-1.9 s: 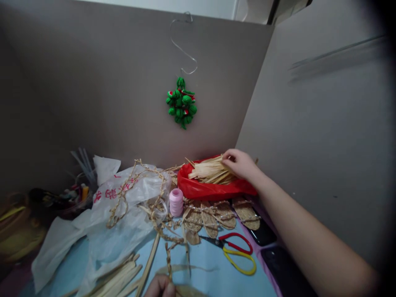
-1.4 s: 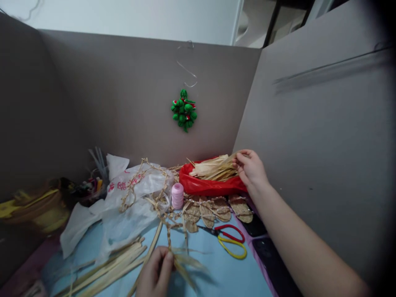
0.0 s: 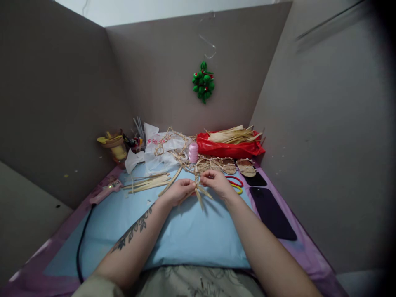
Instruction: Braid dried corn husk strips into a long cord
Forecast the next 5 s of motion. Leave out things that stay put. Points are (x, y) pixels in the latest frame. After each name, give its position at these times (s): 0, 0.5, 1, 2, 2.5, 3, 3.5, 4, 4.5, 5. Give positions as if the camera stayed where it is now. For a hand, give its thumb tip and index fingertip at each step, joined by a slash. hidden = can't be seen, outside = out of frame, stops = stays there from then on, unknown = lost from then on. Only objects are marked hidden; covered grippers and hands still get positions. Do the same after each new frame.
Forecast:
left hand: (198, 185)/(194, 190) (199, 185)/(195, 190) (198, 184)/(195, 189) (192, 176)/(192, 179) (193, 178)/(194, 183) (197, 180)/(194, 185) (196, 180)/(195, 184) (195, 181)/(194, 182) stops
right hand: (200, 180)/(201, 179) (203, 179)/(201, 179) (201, 173)/(202, 178) (207, 178)/(209, 181) (197, 187)/(200, 190) (197, 179)/(197, 180) (197, 179)/(196, 180) (194, 184)/(197, 178) (194, 183)/(196, 187) (191, 185)/(189, 187)

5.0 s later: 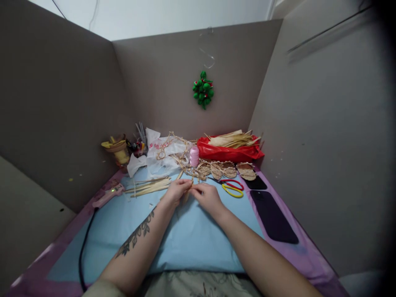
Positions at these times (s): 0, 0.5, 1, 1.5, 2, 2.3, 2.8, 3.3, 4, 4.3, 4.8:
braided corn husk cord: (192, 178) (195, 178) (197, 178) (197, 178) (201, 177) (199, 177) stops
left hand: (195, 183)/(194, 185) (196, 184)/(196, 184) (195, 185)/(196, 186) (195, 185)/(196, 190) (199, 192)/(205, 187) (197, 185)/(199, 183) (201, 185)/(196, 190) (200, 186)/(198, 186) (199, 187)/(197, 188) (201, 184)/(201, 185) (200, 183)/(196, 189)
right hand: (192, 188)/(191, 191) (195, 184)/(197, 187) (198, 184)/(202, 187) (199, 185)/(199, 187) (202, 181)/(204, 184) (199, 184)/(201, 187) (199, 184)/(200, 187) (202, 179)/(204, 184) (203, 179)/(205, 183) (199, 181)/(201, 186) (200, 183)/(200, 186)

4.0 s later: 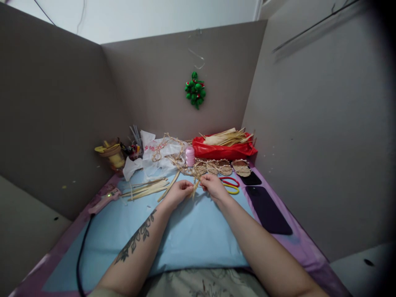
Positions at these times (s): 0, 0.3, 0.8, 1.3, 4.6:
braided corn husk cord: (197, 177) (196, 177) (195, 177) (194, 177) (183, 172)
right hand: (199, 179)/(201, 183) (196, 181)/(198, 185) (196, 183)/(197, 186) (197, 185)/(198, 185) (223, 123)/(221, 122)

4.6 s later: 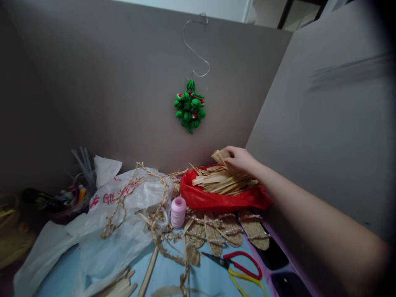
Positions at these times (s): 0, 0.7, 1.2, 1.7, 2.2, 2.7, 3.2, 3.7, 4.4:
braided corn husk cord: (167, 250) (167, 250) (159, 254) (170, 256) (139, 248) (166, 256) (163, 255) (173, 260) (174, 258)
wide corn husk piece: (222, 158) (235, 144) hidden hidden hidden hidden hidden hidden hidden
right hand: (227, 158)/(223, 155) (239, 138)/(245, 140) (185, 289)/(196, 285) outside (241, 263)/(245, 270) outside outside outside outside

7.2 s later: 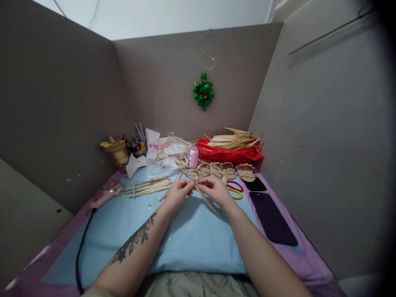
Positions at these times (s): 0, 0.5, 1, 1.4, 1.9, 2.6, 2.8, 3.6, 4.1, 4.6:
left hand: (194, 183)/(195, 188) (193, 182)/(193, 187) (192, 180)/(191, 185) (191, 180)/(191, 185) (191, 180)/(191, 184) (196, 184)/(196, 186) (196, 186)/(197, 187) (201, 192)/(203, 192) (197, 185)/(198, 186) (196, 184)/(194, 189)
right hand: (199, 186)/(198, 183) (193, 189)/(189, 191) (194, 187)/(194, 184) (196, 188)/(195, 190) (197, 188)/(197, 192) (196, 185)/(198, 190) (199, 185)/(200, 189) (200, 184)/(199, 186) stops

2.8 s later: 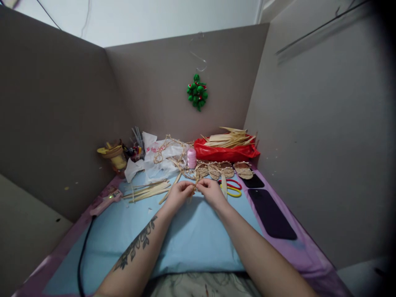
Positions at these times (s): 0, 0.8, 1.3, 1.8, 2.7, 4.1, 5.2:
braided corn husk cord: (196, 181) (197, 181) (196, 180) (193, 179) (186, 177) (191, 180) (193, 179)
narrow corn husk strip: hidden hidden (205, 202) (205, 204) (182, 208) hidden hidden
left hand: (195, 187)/(196, 188) (199, 193)/(202, 192) (195, 186)/(197, 187) (195, 185)/(193, 190) (188, 181)/(188, 188) (193, 184)/(192, 189) (194, 184)/(194, 189)
right hand: (197, 186)/(199, 190) (198, 184)/(198, 187) (197, 184)/(197, 188) (196, 185)/(195, 187) (204, 184)/(202, 171) (192, 192)/(189, 190) (194, 186)/(194, 186)

